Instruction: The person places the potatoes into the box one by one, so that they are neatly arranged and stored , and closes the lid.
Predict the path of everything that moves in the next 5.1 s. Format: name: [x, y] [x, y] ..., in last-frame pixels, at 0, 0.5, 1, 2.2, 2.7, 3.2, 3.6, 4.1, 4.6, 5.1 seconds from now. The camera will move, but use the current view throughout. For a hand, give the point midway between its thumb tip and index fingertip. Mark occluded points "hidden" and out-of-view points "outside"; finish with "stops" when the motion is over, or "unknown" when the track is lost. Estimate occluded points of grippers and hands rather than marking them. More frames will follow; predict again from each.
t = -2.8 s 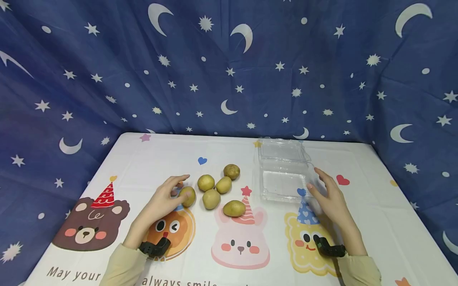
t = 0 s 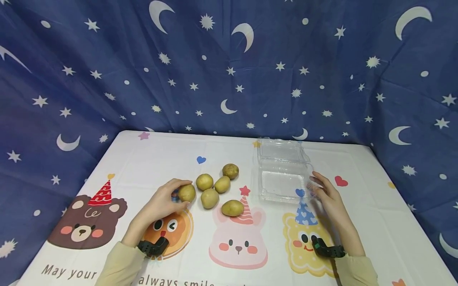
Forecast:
round yellow potato: [187, 193] [189, 186] [194, 180] [217, 172] [230, 170] [241, 169] [250, 167] [260, 165] [271, 162] [282, 161]
left hand: [190, 193] [192, 185] [197, 180] [221, 173] [232, 171] [244, 170] [253, 168] [263, 166] [273, 162] [285, 161]

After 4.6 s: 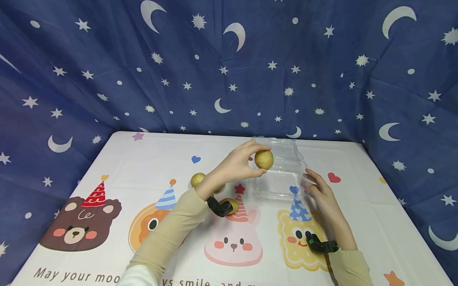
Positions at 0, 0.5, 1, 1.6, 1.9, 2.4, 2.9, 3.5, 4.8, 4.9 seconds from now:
round yellow potato: [264, 160] [275, 158] [287, 159] [296, 162] [298, 163] [297, 165] [297, 170] [297, 174] [293, 177] [293, 177]
left hand: [266, 159] [278, 158] [289, 159] [299, 162] [301, 163] [300, 166] [299, 169] [298, 175] [292, 176] [292, 176]

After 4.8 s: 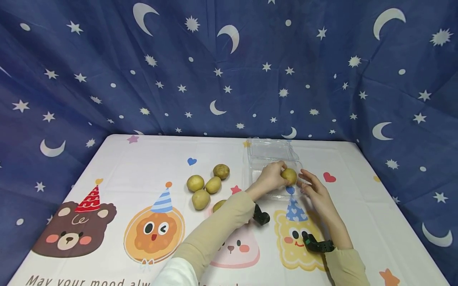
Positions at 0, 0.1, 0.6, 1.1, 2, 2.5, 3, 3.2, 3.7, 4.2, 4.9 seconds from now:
left hand: [288, 176] [288, 176] [288, 175] [285, 176] [266, 183] [244, 185] [222, 182] [215, 179] [198, 172] [192, 174] [193, 178]

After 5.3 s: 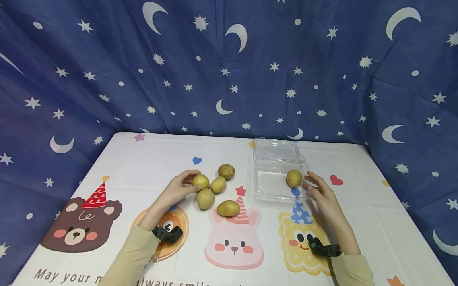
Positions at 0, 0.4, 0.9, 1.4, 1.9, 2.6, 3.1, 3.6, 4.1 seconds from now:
oval light yellow potato: [200, 183] [200, 183] [200, 183] [199, 181] [199, 179] [205, 173] [215, 169] [232, 167] [243, 166]
left hand: [200, 179] [201, 180] [200, 180] [199, 178] [199, 176] [206, 170] [216, 166] [232, 166] [243, 165]

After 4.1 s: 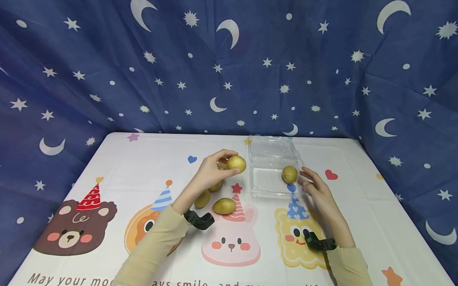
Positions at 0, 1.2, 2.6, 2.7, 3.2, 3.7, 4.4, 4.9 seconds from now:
oval light yellow potato: [236, 164] [265, 164] [276, 171] stops
left hand: [238, 163] [267, 163] [279, 171] [279, 171] [276, 172] stops

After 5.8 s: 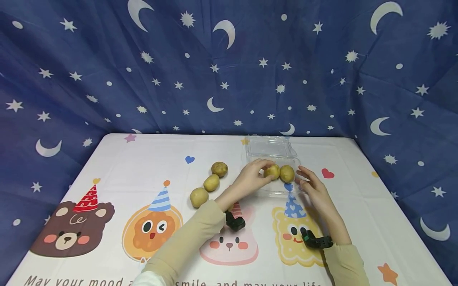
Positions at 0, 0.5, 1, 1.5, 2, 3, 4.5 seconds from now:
left hand: [274, 170] [269, 174] [264, 180] [252, 185] [235, 189] [203, 190] [200, 195]

